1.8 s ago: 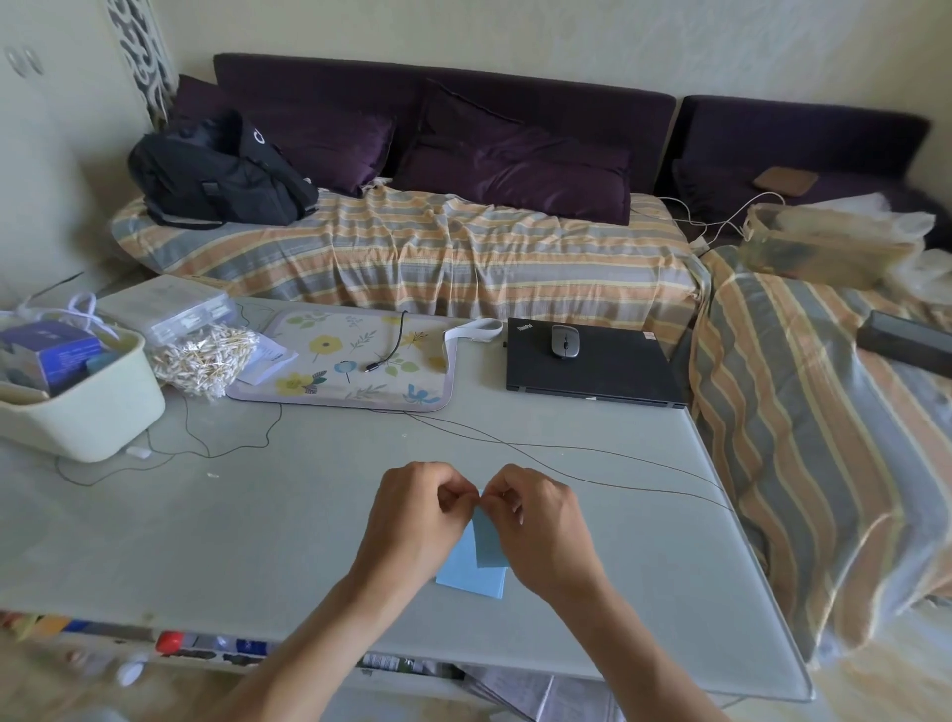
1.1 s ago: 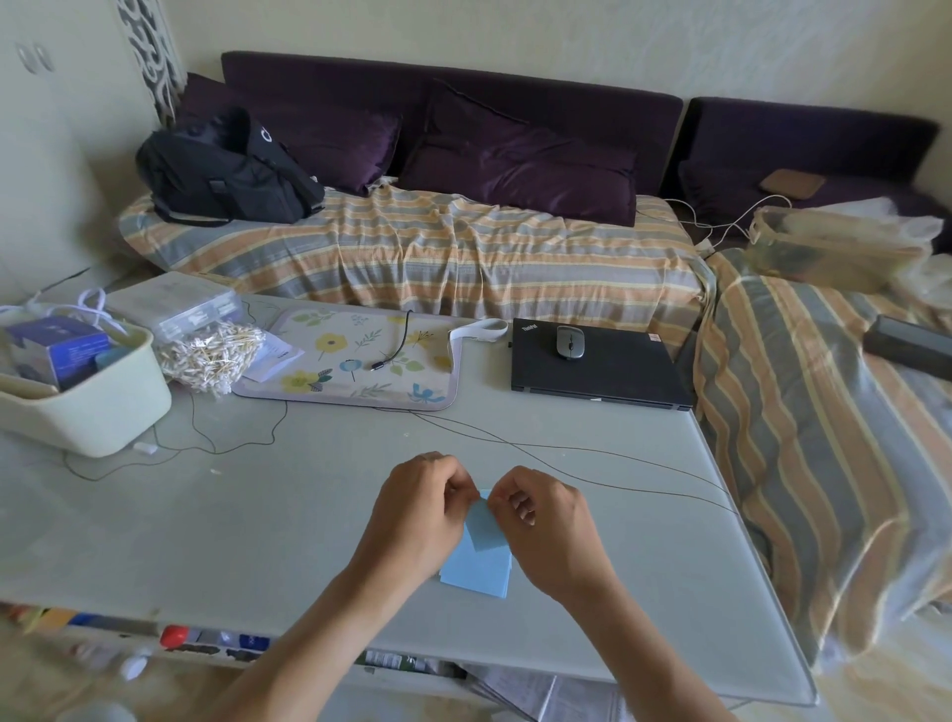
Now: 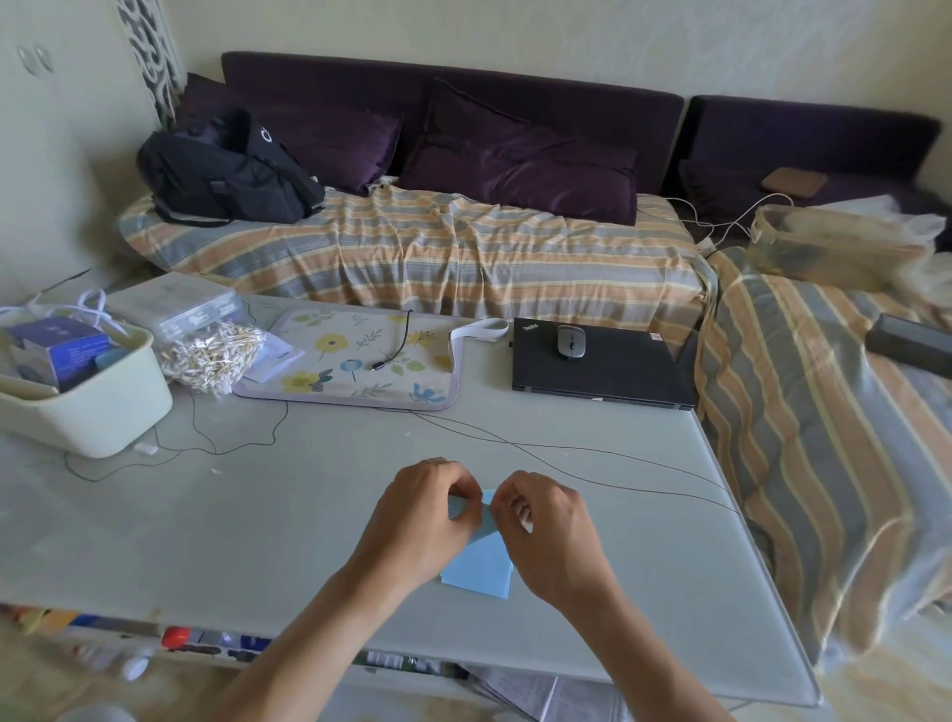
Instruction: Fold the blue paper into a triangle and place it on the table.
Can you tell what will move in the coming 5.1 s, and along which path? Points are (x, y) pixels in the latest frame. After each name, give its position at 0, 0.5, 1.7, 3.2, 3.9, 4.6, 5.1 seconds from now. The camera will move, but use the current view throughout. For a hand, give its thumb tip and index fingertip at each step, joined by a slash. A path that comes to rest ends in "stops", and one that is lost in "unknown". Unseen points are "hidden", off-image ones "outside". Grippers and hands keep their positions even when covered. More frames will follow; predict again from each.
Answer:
light blue paper sheet: (479, 518) (481, 518) (478, 540) (488, 534) (485, 535) (482, 497) (485, 486)
left hand: (473, 498)/(479, 501) (467, 496)/(469, 502) (484, 515)/(481, 521) (484, 500)/(486, 507) (478, 500)/(483, 507) (468, 513)/(466, 513) (435, 484)/(467, 494)
right hand: (506, 502)/(500, 513) (508, 505)/(501, 515) (503, 503)/(496, 512) (508, 502)/(502, 512) (510, 499)/(504, 510) (500, 512)/(517, 528) (515, 514)/(512, 522)

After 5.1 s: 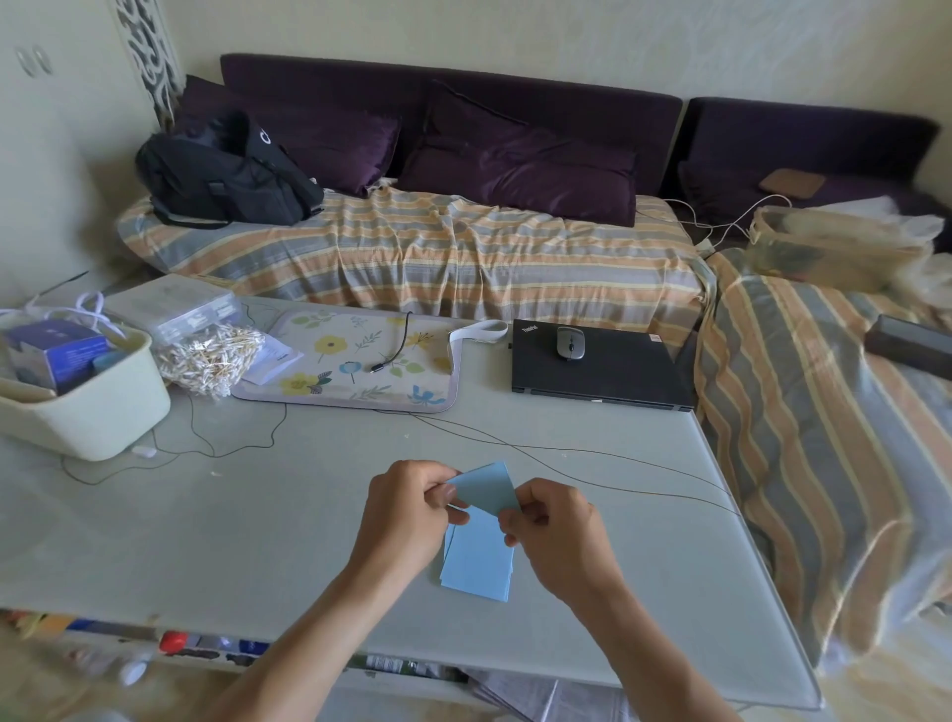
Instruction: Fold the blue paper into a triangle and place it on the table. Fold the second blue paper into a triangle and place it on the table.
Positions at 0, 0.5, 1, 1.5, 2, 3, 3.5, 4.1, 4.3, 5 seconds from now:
light blue paper sheet: (485, 488) (485, 479) (467, 472) (428, 451) (417, 441) stops
light blue paper sheet: (479, 554) (479, 554) (479, 554) (479, 554) (479, 554) (473, 547) (472, 551) (496, 512) (478, 511) (513, 500)
light blue paper sheet: hidden hidden hidden hidden hidden hidden hidden (537, 501) (529, 517) (515, 576)
left hand: (435, 487)/(466, 496) (444, 476)/(443, 495) (421, 476)/(428, 499) (369, 485)/(380, 474) (364, 471)/(370, 455) (430, 514)/(441, 505) (458, 504)/(435, 544) (477, 501)/(467, 510) (456, 498)/(457, 514) (480, 488)/(490, 501)
right hand: (515, 516)/(512, 525) (523, 513)/(523, 531) (514, 501)/(507, 519) (465, 467)/(465, 483) (462, 461)/(457, 451) (471, 581)/(486, 546) (486, 552)/(491, 524) (507, 521)/(522, 528) (548, 516)/(554, 534) (538, 502)/(536, 484)

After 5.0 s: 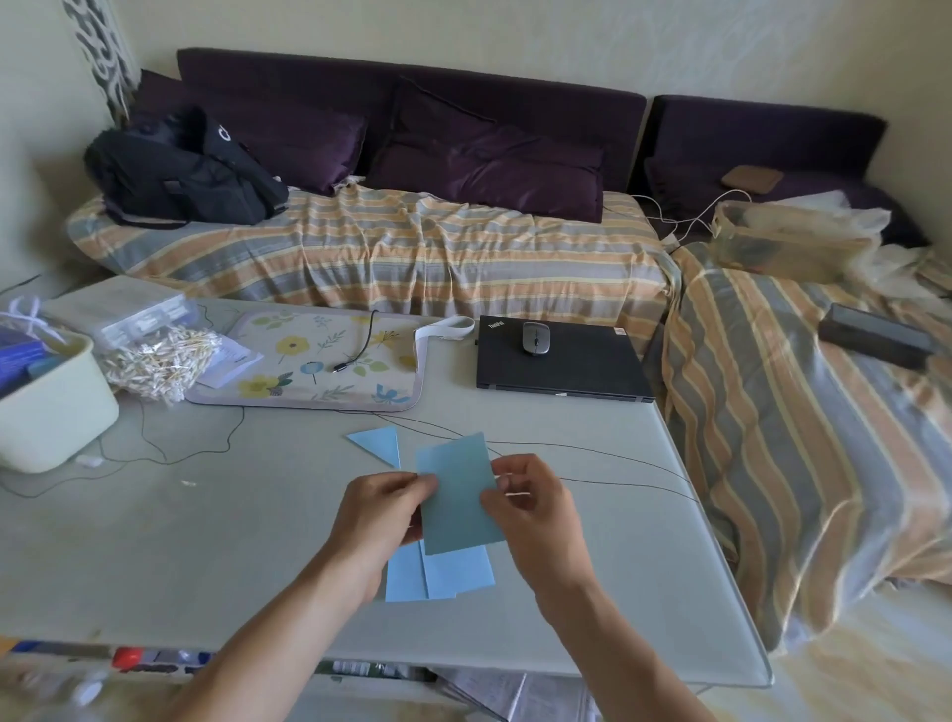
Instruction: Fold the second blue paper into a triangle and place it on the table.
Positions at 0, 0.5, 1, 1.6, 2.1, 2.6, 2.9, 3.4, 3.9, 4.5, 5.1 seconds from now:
light blue paper sheet: (458, 494) (439, 498) (447, 514) (458, 507) stops
left hand: (433, 484)/(443, 497) (442, 452)/(451, 482) (449, 504)/(445, 476) (462, 478)/(474, 459) (462, 474)/(476, 451) (464, 477)/(479, 454) (466, 476)/(477, 454) (461, 478)/(476, 452) (456, 475)/(463, 456) (458, 479)/(460, 462) (459, 478)/(467, 460)
right hand: (491, 495)/(488, 478) (475, 505)/(458, 493) (476, 473)/(468, 477) (482, 468)/(477, 482) (491, 457)/(487, 471) (500, 451)/(495, 467) (508, 452)/(502, 466) (496, 449)/(489, 467) (498, 446)/(489, 461) (499, 442)/(493, 458) (485, 451)/(479, 469)

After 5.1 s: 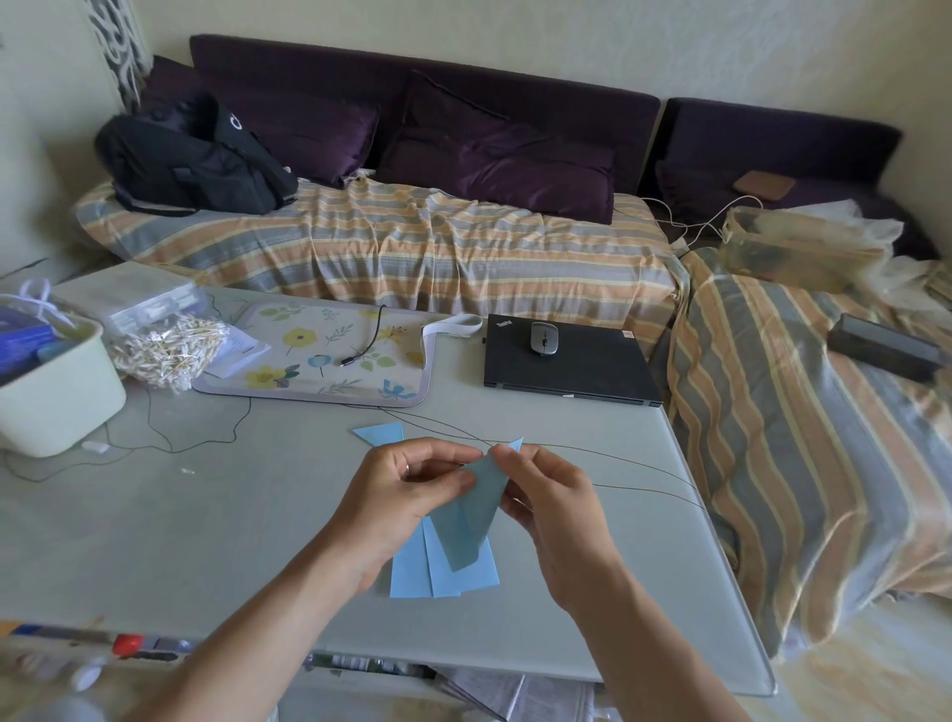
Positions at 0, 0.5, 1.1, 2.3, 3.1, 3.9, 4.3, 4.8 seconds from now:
light blue paper sheet: (469, 506) (467, 506) (473, 516) (452, 484) (438, 507) (443, 512) (458, 504) (479, 487)
left hand: (471, 477)/(480, 459) (470, 472)/(474, 454) (471, 487)/(474, 472) (443, 460)/(439, 448) (453, 440)/(450, 444) (443, 437)/(443, 446) (452, 444)/(451, 449) (458, 464)/(463, 457)
right hand: (498, 452)/(491, 469) (493, 450)/(482, 474) (504, 445)/(505, 459) (463, 484)/(459, 497) (442, 495)/(449, 512) (436, 493)/(459, 516) (453, 475)/(483, 508) (480, 457)/(479, 485)

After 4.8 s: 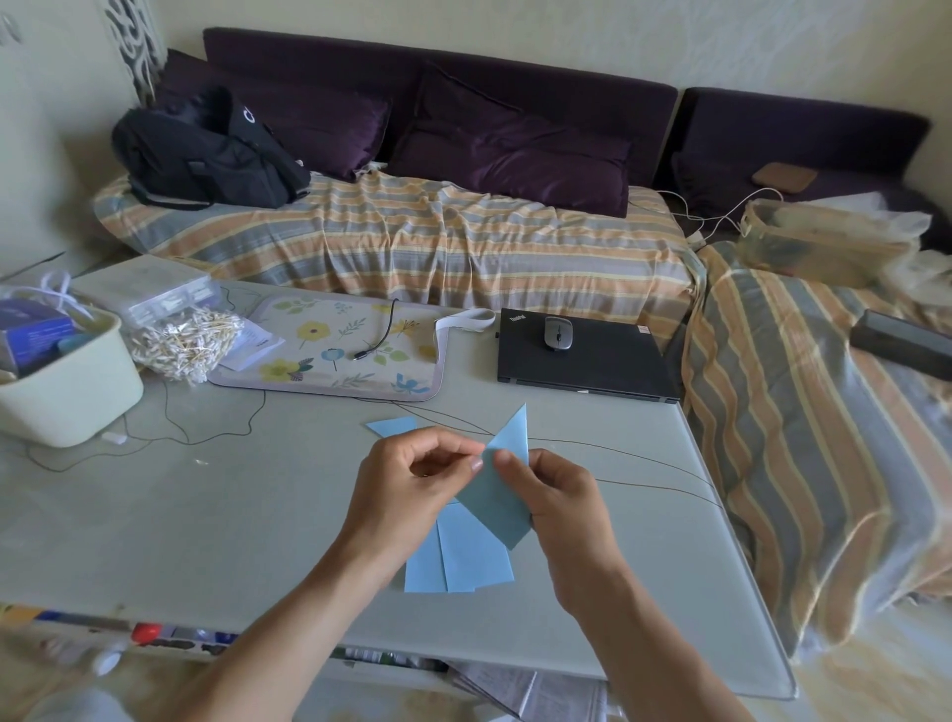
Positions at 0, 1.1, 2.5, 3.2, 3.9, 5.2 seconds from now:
light blue paper sheet: (497, 484) (495, 483) (477, 486) (479, 478) (487, 489) (473, 511)
left hand: (476, 460)/(481, 453) (442, 456)/(448, 468) (456, 478)/(463, 491) (451, 458)/(455, 458) (455, 453)/(456, 464) (446, 453)/(452, 460)
right hand: (498, 453)/(496, 481) (508, 458)/(502, 473) (494, 491)/(496, 500) (495, 473)/(489, 457) (508, 474)/(486, 471) (473, 480)/(477, 498)

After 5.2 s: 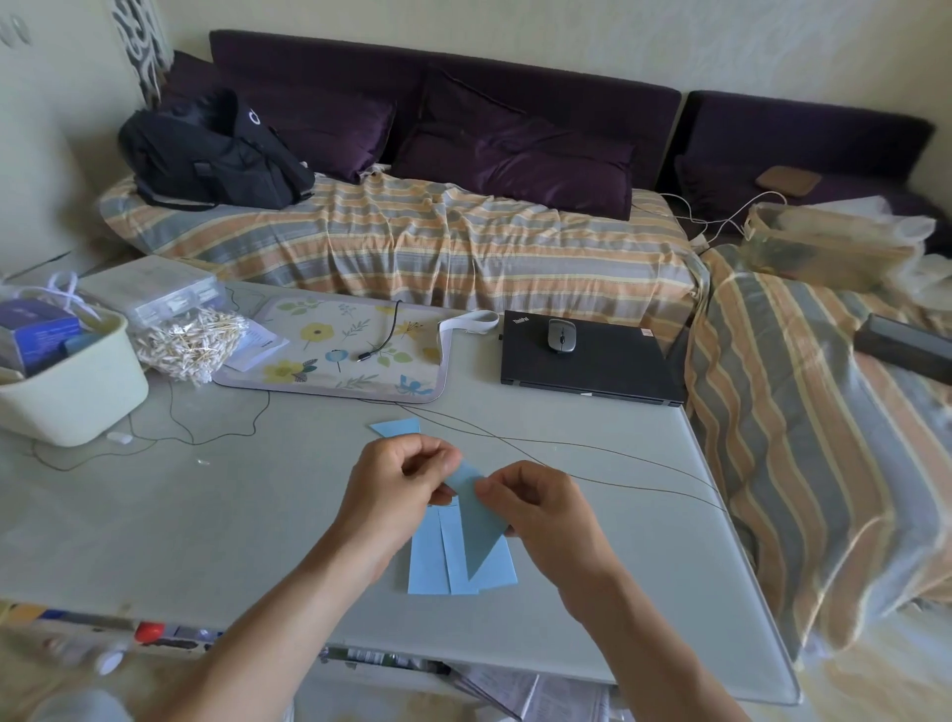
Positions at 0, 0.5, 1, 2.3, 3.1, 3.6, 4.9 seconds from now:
left hand: (451, 455)/(457, 462) (456, 451)/(459, 464) (467, 463)/(469, 462) (456, 444)/(449, 477) (472, 478)/(468, 510) (467, 505)/(458, 481) (474, 478)/(481, 494)
right hand: (478, 482)/(482, 500) (494, 480)/(489, 497) (489, 482)/(485, 491) (487, 483)/(486, 503) (496, 483)/(494, 504) (496, 481)/(489, 480) (488, 480)/(486, 493)

